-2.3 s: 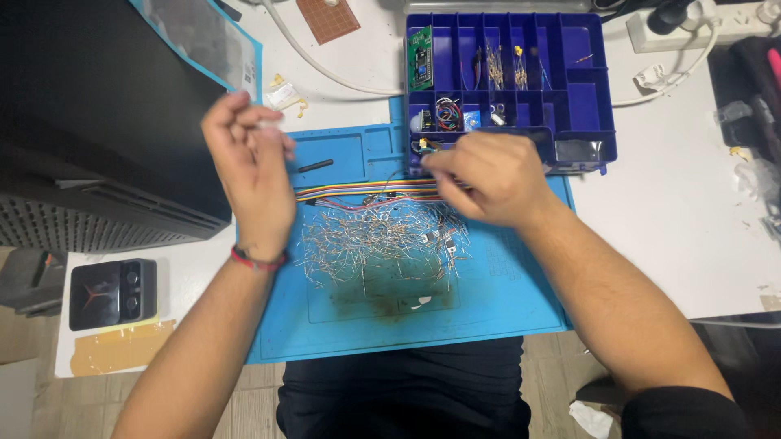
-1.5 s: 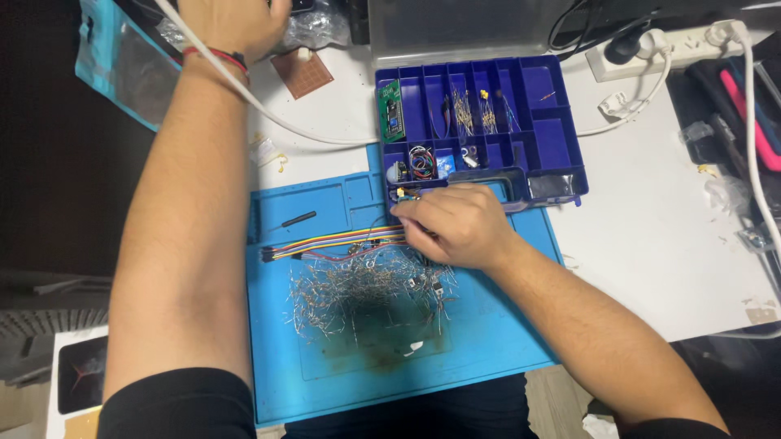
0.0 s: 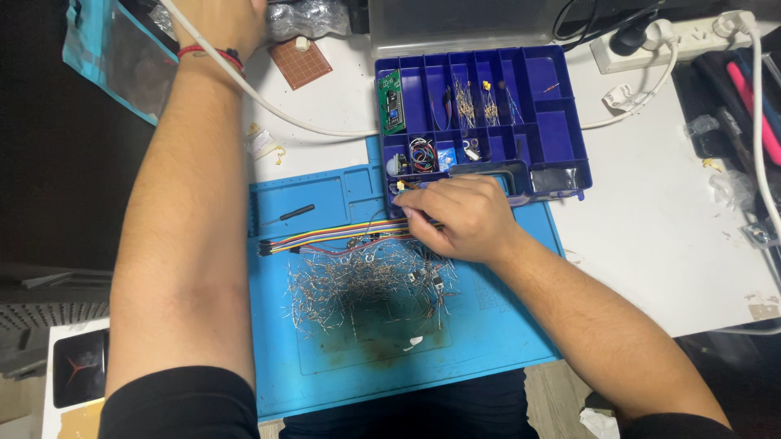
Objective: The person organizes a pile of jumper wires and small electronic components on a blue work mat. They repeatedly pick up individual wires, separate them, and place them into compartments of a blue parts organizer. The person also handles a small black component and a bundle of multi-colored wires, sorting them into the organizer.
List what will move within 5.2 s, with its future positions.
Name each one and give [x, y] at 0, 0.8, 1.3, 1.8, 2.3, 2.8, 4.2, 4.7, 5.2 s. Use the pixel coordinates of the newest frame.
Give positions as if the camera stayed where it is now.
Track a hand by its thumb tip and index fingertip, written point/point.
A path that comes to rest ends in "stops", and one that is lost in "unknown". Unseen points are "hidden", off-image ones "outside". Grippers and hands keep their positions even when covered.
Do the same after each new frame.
small black component: hidden hidden hidden hidden hidden [375, 267] [404, 229] [498, 88] hidden
right hand: [409, 205]/[401, 203] [411, 205]/[402, 204] [398, 242]/[387, 233] [371, 288]/[377, 266] [374, 268]/[384, 265] [381, 267]/[395, 269] [402, 226]/[410, 227] [514, 105]/[522, 111] [524, 100]/[528, 93]

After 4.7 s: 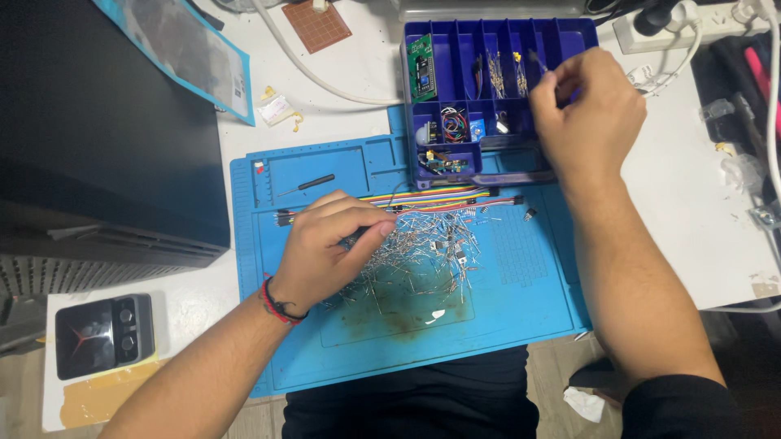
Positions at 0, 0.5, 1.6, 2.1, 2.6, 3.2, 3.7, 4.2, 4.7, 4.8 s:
thin gray wire: [397, 189] [397, 189] [424, 164] [443, 177] [481, 187] [352, 200] [423, 223] [385, 227] [411, 230] [410, 227]
left hand: [390, 227]/[392, 225] [388, 217]/[391, 213] [372, 214]/[374, 211] [396, 235]/[400, 221] [417, 274]/[421, 268] [275, 214]/[294, 198] [387, 231]/[404, 222] [384, 245]/[391, 234] [396, 236]/[416, 222] [395, 237]/[417, 224]
right hand: [551, 78]/[559, 85] [567, 71]/[572, 64] [435, 202]/[429, 162] [460, 182]/[469, 165] [514, 149]/[539, 117] [414, 219]/[405, 222] [450, 259]/[452, 263] [406, 222]/[408, 225] [415, 236]/[414, 236] [416, 227]/[416, 230]

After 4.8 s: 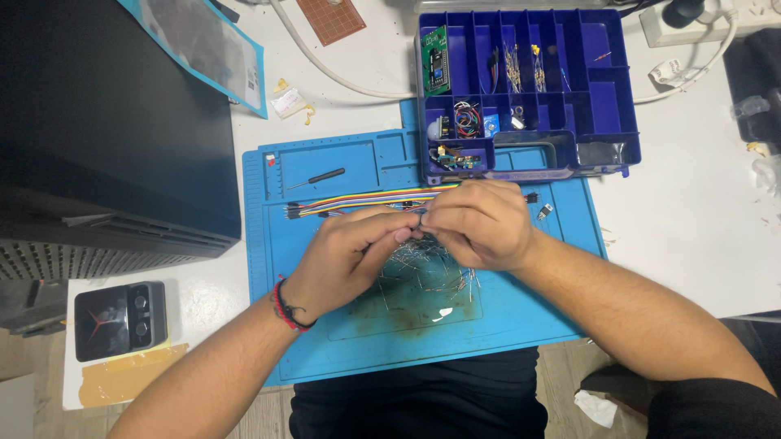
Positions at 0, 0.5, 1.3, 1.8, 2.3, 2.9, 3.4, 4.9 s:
left hand: [404, 232]/[426, 221] [410, 245]/[424, 234] [407, 237]/[431, 223] [413, 239]/[414, 222] [404, 228]/[412, 220] [410, 229]/[412, 224] [406, 222]/[407, 218] [405, 221]/[406, 218]
right hand: [426, 224]/[425, 226] [418, 233]/[423, 233] [417, 228]/[420, 220] [422, 228]/[422, 230] [419, 227]/[417, 230] [418, 215]/[411, 221] [423, 218]/[420, 211] [424, 204]/[422, 208]

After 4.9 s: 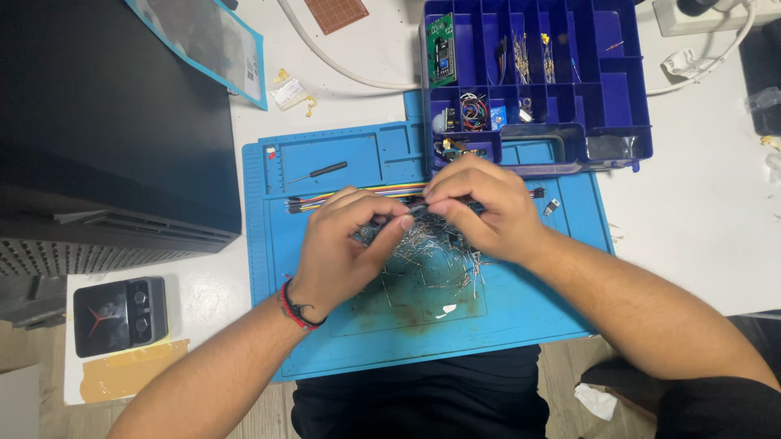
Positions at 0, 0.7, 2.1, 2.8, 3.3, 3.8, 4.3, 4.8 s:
thin gray wire: [417, 211] [417, 205] [471, 107] [470, 108] [470, 103] [471, 106] [474, 112] [474, 112]
left hand: [410, 218]/[411, 214] [404, 211]/[404, 209] [408, 217]/[410, 208] [407, 215]/[409, 208] [345, 183]/[348, 182] [330, 187]/[330, 191] [360, 225]/[360, 214] [370, 216]/[354, 223]
right hand: [429, 200]/[427, 203] [430, 204]/[425, 204] [471, 124]/[472, 97] [456, 152]/[473, 112] [441, 174]/[468, 110] [439, 175]/[476, 115] [478, 145]/[483, 114] [465, 160]/[462, 144]

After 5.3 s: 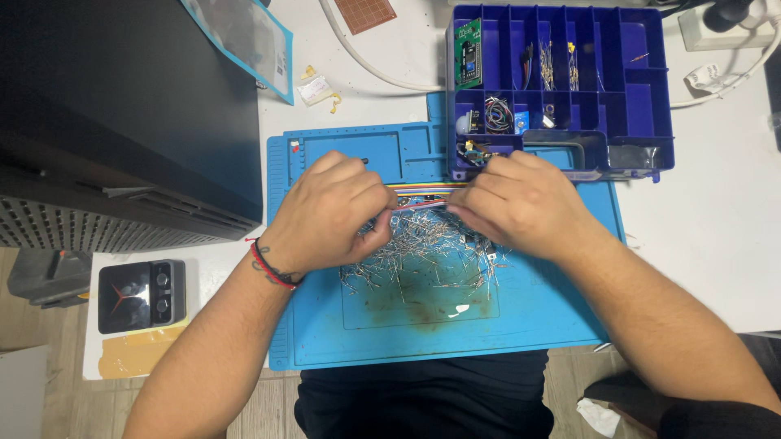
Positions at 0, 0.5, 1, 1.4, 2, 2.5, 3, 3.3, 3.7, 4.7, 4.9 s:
red, purple and white jumper wire strip: [425, 205] [427, 208] [438, 204] [436, 208] [472, 218] [479, 212] [439, 240] [431, 237] [438, 225] [444, 217] [446, 231]
left hand: [393, 206]/[383, 211] [407, 215]/[406, 206] [416, 219]/[414, 206] [401, 201]/[412, 182] [441, 244]/[454, 222] [441, 251]/[458, 230] [446, 265]/[449, 249] [446, 251]/[445, 245] [439, 238]/[438, 226] [440, 239]/[438, 194] [437, 242]/[453, 225]
right hand: [451, 204]/[455, 197] [452, 201]/[454, 198] [465, 193]/[467, 192] [476, 240]/[458, 217] [493, 209]/[480, 206] [505, 196]/[511, 179] [439, 278]/[422, 210] [425, 243]/[427, 229] [444, 235]/[457, 200] [450, 219]/[449, 208] [450, 228]/[444, 225]

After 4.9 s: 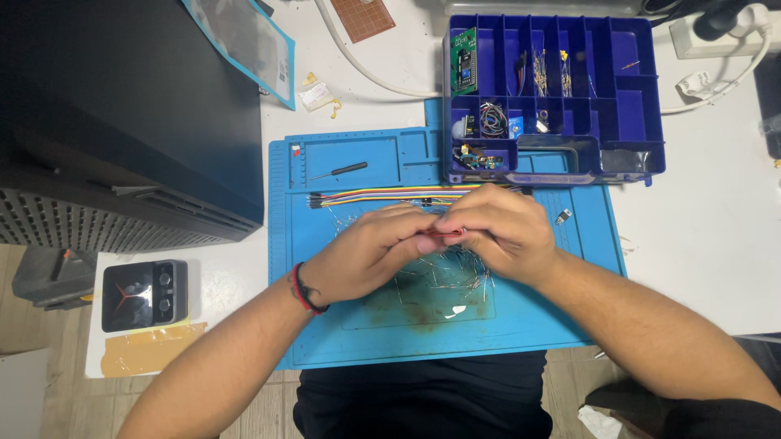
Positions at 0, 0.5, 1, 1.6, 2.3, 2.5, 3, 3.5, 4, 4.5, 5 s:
red, purple and white jumper wire strip: [442, 233] [434, 235] [440, 225] [432, 217] [425, 208] [426, 211] [425, 226] [440, 229] [421, 225] [430, 208] [447, 204]
left hand: [432, 243]/[448, 227] [430, 244]/[440, 250] [423, 231]/[443, 226] [424, 225]/[425, 211] [421, 219]/[427, 197] [420, 218]/[425, 199] [429, 229]/[435, 227] [426, 231]/[432, 258] [432, 243]/[428, 227] [427, 235]/[437, 188] [420, 221]/[439, 196]
right hand: [445, 229]/[439, 226] [442, 233]/[436, 226] [442, 223]/[436, 216] [438, 219]/[435, 206] [442, 209]/[442, 195] [447, 208]/[445, 195] [435, 231]/[435, 212] [439, 230]/[438, 221] [434, 223]/[432, 216] [443, 205]/[439, 201] [439, 205]/[441, 198]

